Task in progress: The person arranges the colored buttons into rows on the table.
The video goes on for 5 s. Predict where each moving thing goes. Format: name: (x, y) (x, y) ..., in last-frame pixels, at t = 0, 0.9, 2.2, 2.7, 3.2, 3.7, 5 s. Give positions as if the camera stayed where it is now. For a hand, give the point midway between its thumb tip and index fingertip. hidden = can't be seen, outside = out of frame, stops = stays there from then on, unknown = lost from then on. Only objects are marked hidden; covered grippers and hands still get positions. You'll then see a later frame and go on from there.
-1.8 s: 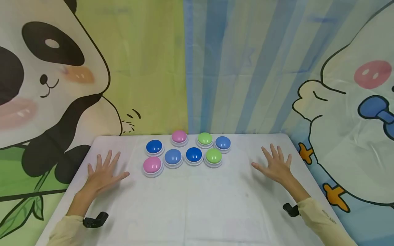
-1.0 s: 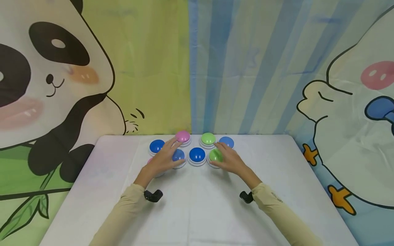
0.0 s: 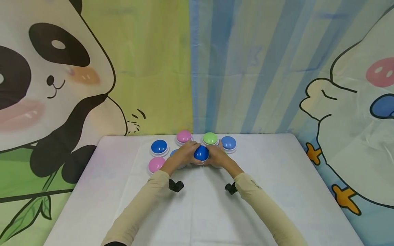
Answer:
dark blue button: (201, 154) (200, 162) (155, 185) (142, 184) stops
left hand: (201, 155) (198, 162) (152, 186) (140, 186) (136, 184) (136, 184) (155, 163)
right hand: (202, 156) (202, 164) (156, 187) (143, 189) (139, 186) (140, 188) (159, 166)

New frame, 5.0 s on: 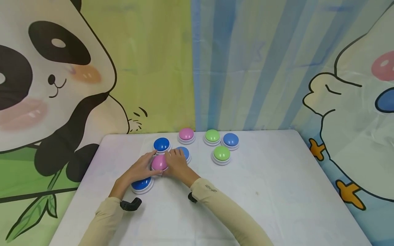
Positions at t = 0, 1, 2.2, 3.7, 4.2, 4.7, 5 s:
pink button: (160, 163) (166, 163) (183, 183) stops
left hand: (157, 161) (166, 166) (183, 185) (183, 186) (183, 185) (173, 171) (173, 161)
right hand: (162, 164) (168, 168) (183, 187) (184, 186) (184, 186) (190, 172) (190, 163)

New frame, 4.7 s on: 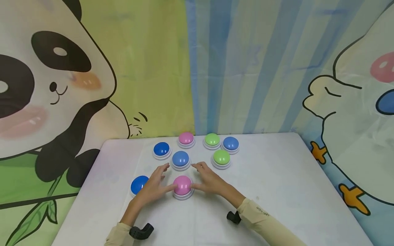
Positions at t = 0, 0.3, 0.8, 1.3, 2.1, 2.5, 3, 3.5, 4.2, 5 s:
light blue button: (180, 160) (180, 160) (180, 160) (188, 157) (207, 167) (214, 173) (229, 175) (229, 181) stops
left hand: (172, 175) (172, 165) (176, 163) (186, 161) (203, 171) (210, 177) (226, 177) (224, 187) (224, 187) (219, 178)
right hand: (189, 176) (190, 167) (185, 162) (193, 159) (211, 172) (218, 177) (234, 181) (233, 187) (232, 188) (239, 178)

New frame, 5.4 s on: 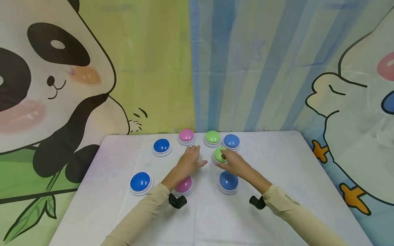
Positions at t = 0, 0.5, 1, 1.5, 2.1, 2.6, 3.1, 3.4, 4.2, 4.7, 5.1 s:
pink button: (187, 137) (187, 137) (186, 136) (187, 136) (192, 136) (201, 154) (230, 155) (241, 159) (271, 176) (275, 181) (272, 184)
left hand: (201, 155) (183, 138) (183, 141) (186, 140) (190, 142) (198, 159) (226, 159) (239, 164) (267, 182) (272, 185) (270, 189)
right hand: (216, 161) (189, 140) (187, 141) (188, 138) (192, 139) (202, 158) (231, 159) (244, 163) (274, 182) (277, 186) (275, 190)

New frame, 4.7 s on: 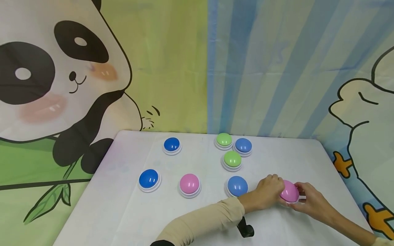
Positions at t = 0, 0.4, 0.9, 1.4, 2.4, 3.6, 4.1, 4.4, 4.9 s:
pink button: (288, 192) (285, 195) (284, 195) (281, 196) stops
left hand: (284, 196) (281, 200) (280, 201) (273, 192) (234, 162) (230, 165) stops
right hand: (290, 197) (287, 201) (287, 202) (291, 187) (240, 163) (235, 166) stops

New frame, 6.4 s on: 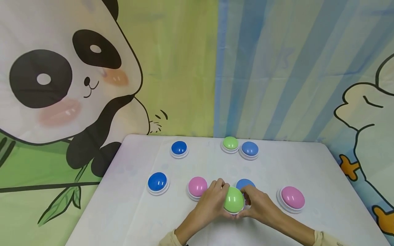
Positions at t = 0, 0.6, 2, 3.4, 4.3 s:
green button: (233, 201) (227, 210) (161, 216) (146, 215) (146, 215)
left hand: (232, 205) (225, 214) (161, 219) (147, 218) (147, 218)
right hand: (237, 208) (230, 218) (165, 224) (149, 219) (149, 220)

